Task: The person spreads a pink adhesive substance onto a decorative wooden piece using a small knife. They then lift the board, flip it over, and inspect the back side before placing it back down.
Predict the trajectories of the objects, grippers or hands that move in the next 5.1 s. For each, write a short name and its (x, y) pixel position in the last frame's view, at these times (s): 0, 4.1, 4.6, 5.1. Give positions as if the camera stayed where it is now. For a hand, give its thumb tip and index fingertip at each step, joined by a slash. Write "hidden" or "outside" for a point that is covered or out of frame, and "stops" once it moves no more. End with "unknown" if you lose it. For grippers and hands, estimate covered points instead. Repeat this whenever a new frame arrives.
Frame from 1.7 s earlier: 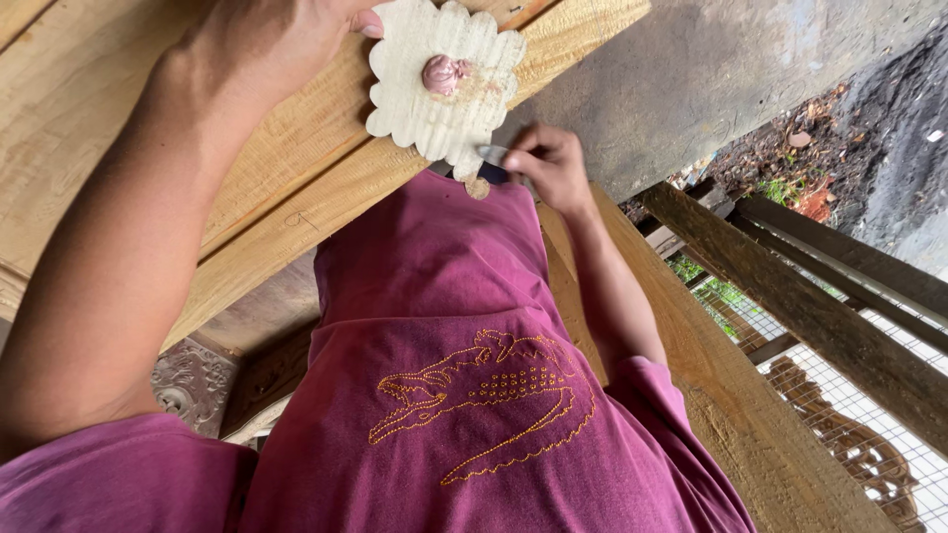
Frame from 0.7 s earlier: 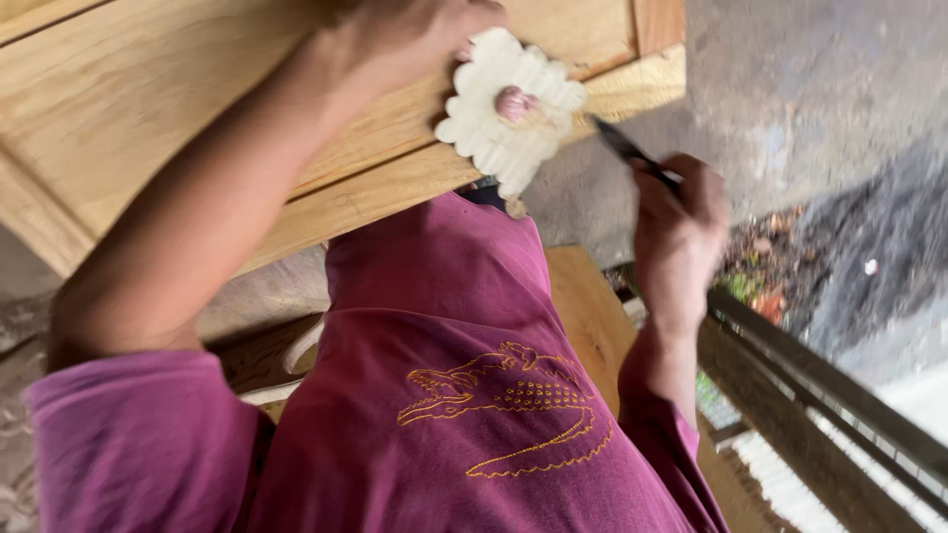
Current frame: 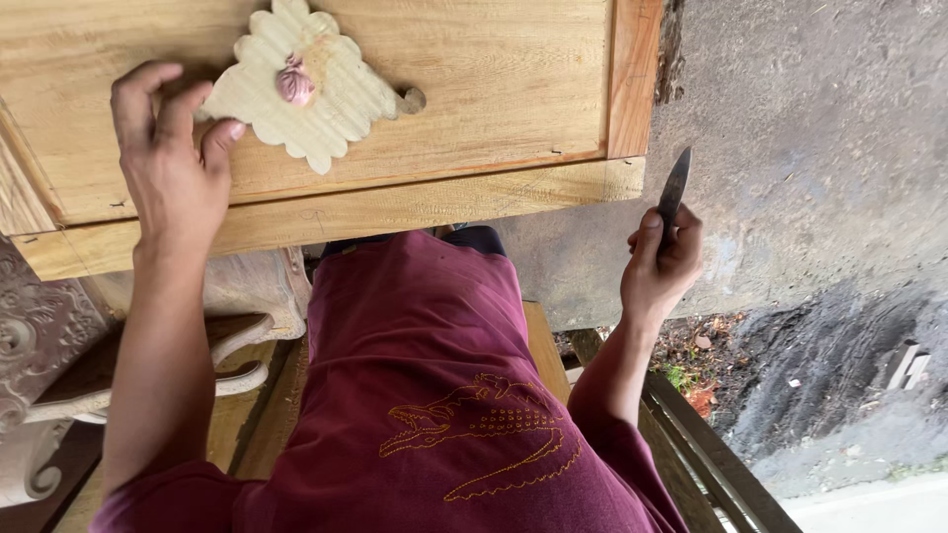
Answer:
small knife with dark handle: (671, 201) hidden (649, 101) (587, 43)
scalloped wooden piece with pink adhesive: (301, 86) (270, 167) stops
framed wooden cabinet door panel: (318, 96) (318, 96) (328, 163) (243, 140)
left hand: (237, 128)/(209, 107) outside unknown

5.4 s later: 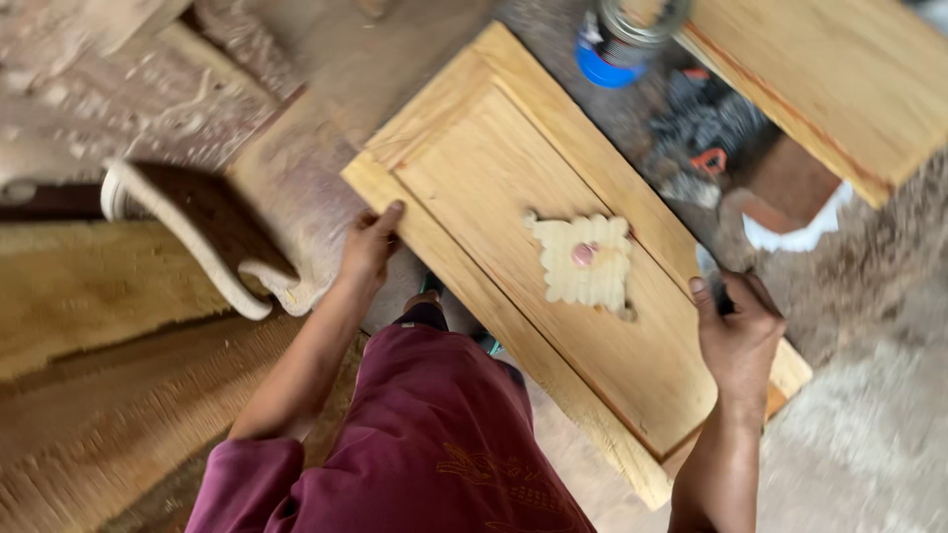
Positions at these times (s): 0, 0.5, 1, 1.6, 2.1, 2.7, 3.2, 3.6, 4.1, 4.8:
small knife with dark handle: (714, 281) (482, 192) (458, 192) (460, 189) (468, 290) (475, 286) (463, 281) (475, 276) (488, 285) (476, 280)
framed wooden cabinet door panel: (563, 266) (525, 258) (523, 239) (535, 235) (582, 239) (606, 234) (586, 238) (580, 237) (581, 233) (609, 239)
left hand: (393, 204)/(391, 210) (381, 181)/(390, 176) (384, 179)/(384, 171) (374, 184)/(388, 180) (359, 218)/(345, 163) (377, 168)/(409, 150) (364, 168)/(401, 157) (389, 200)/(410, 152) (377, 225)/(400, 174) (355, 227)/(352, 153)
right hand: (697, 280)/(718, 273) (477, 204)/(489, 174) (459, 208)/(466, 175) (460, 205)/(467, 172) (464, 288)/(491, 254) (517, 288)/(514, 246) (515, 286)/(511, 252) (516, 290)/(514, 247) (522, 295)/(521, 249) (489, 292)/(510, 248)

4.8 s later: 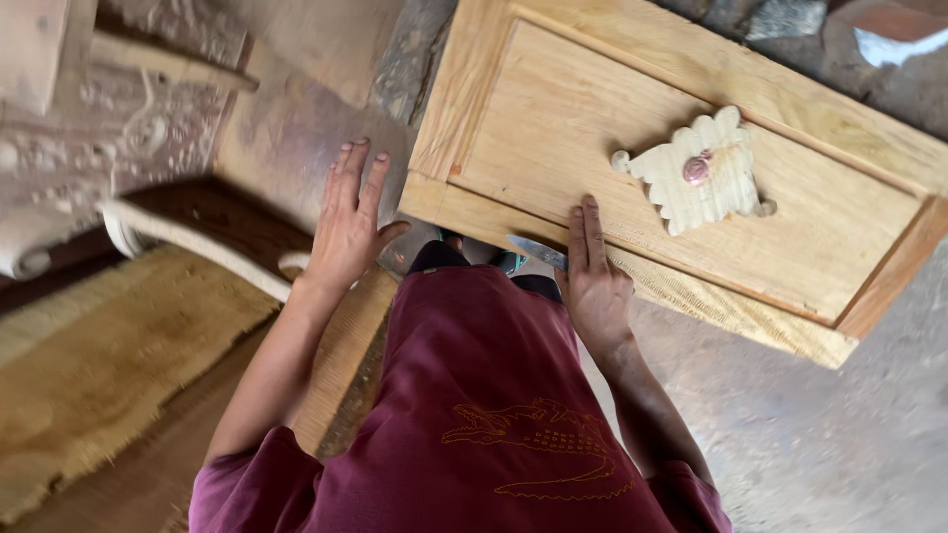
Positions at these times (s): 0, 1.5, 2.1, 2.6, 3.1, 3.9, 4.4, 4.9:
small knife with dark handle: (548, 255) (549, 263) (794, 313) (786, 309) outside (721, 441) outside outside
scalloped wooden piece with pink adhesive: (695, 173) (695, 173) (695, 173) (712, 259) outside outside stops
framed wooden cabinet door panel: (681, 170) (665, 174) (680, 246) (680, 246) (680, 246) (667, 238) (738, 310) (756, 288)
left hand: (407, 232)/(387, 155) (413, 224)/(419, 174) (495, 202)/(506, 167) (649, 261)/(663, 237) outside (422, 171)/(433, 182) (447, 238)/(461, 230) (515, 276)/(539, 279)
right hand: (563, 263)/(580, 211) (547, 266)/(578, 221) (757, 320)/(765, 317) (756, 317)/(798, 306) outside (756, 429)/(741, 410) (904, 514)/(888, 517) outside

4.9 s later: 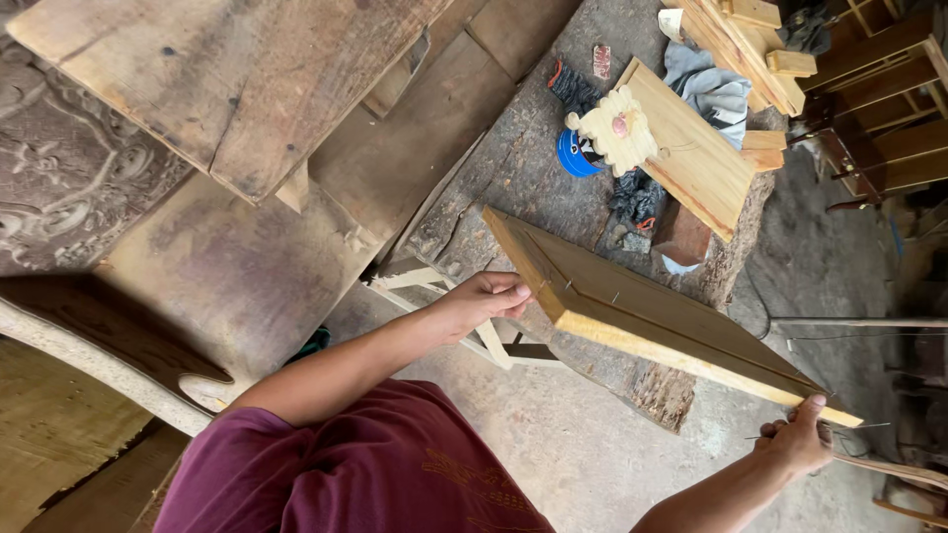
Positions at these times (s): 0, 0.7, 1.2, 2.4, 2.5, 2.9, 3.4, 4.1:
small knife with dark handle: (818, 431) (854, 423) (865, 426) (867, 426) (877, 424) (878, 415) (884, 417) (708, 420)
framed wooden cabinet door panel: (652, 314) (673, 311) (670, 315) (680, 311) (685, 310) (680, 309) (691, 306) (657, 316)
left hand: (524, 288)/(536, 294) (519, 282)/(526, 301) (521, 276)/(531, 294) (521, 286)/(539, 299) (522, 286)/(542, 297) (556, 338)/(521, 245) (584, 355)/(544, 266) (589, 348)/(544, 267)
right hand: (825, 395)/(799, 414) (856, 390)/(834, 411) (858, 392)/(837, 407) (869, 389)/(843, 409) (881, 387)/(853, 408) (894, 380)/(870, 398) (900, 380)/(875, 398) (700, 371)/(730, 364)

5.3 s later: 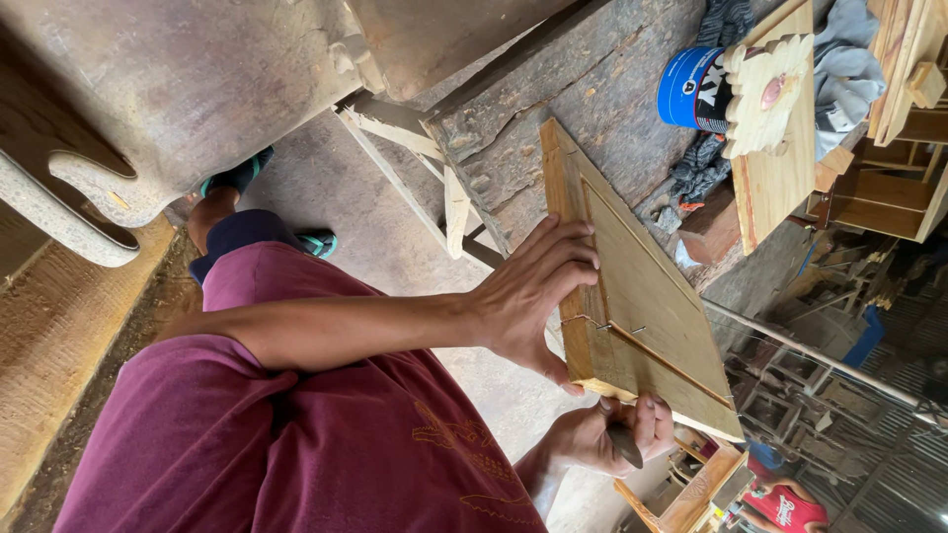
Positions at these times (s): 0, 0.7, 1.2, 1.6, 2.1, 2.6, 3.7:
small knife with dark handle: (622, 441) (642, 431) (702, 482) (729, 485) (745, 455) (739, 458) (752, 443)
framed wooden cabinet door panel: (647, 289) (666, 306) (681, 350) (664, 334) (670, 340) (672, 347) (714, 348)
left hand: (575, 399)/(594, 282) (610, 392)/(619, 276) (600, 336)/(632, 335) (598, 366)/(636, 366) (584, 346)/(631, 357) (599, 353)/(627, 344) (662, 413)/(650, 337)
right hand: (621, 390)/(648, 399) (646, 394)/(677, 395) (696, 429)/(719, 437) (706, 432)/(741, 436) (726, 417)/(748, 402) (724, 428)/(744, 404) (735, 417)/(761, 386)

